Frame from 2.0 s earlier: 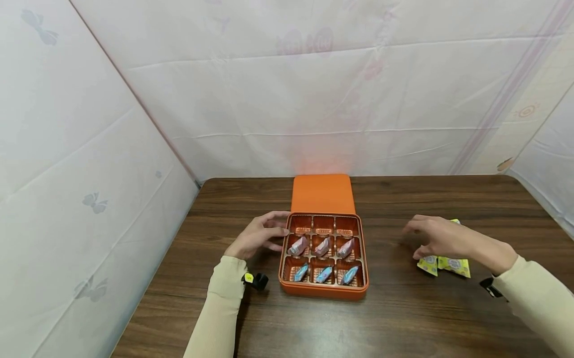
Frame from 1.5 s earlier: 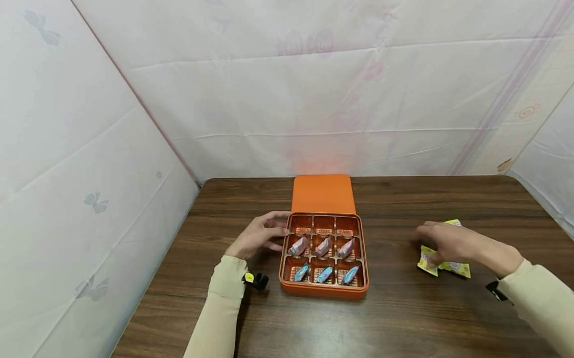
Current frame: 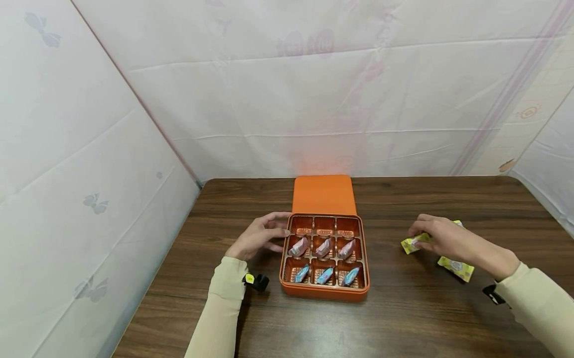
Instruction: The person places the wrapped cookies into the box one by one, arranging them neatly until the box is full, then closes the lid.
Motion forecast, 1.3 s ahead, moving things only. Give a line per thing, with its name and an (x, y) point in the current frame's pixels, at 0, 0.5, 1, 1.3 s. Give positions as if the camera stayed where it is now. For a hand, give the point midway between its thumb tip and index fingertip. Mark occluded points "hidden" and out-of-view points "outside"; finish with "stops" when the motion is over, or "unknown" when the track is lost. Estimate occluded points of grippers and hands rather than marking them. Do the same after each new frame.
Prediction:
yellow wrapped cookie: (416, 243) (408, 235) (394, 226) (387, 222)
right hand: (405, 245) (401, 237) (388, 227) (380, 223)

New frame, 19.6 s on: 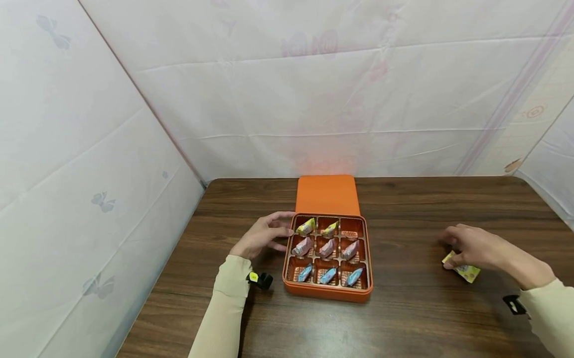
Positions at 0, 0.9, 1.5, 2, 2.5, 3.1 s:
yellow wrapped cookie: (461, 266) (457, 257) (436, 240) (413, 226) (389, 220) (372, 217)
right hand: (437, 254) (443, 254) (427, 239) (405, 228) (384, 222) (367, 218)

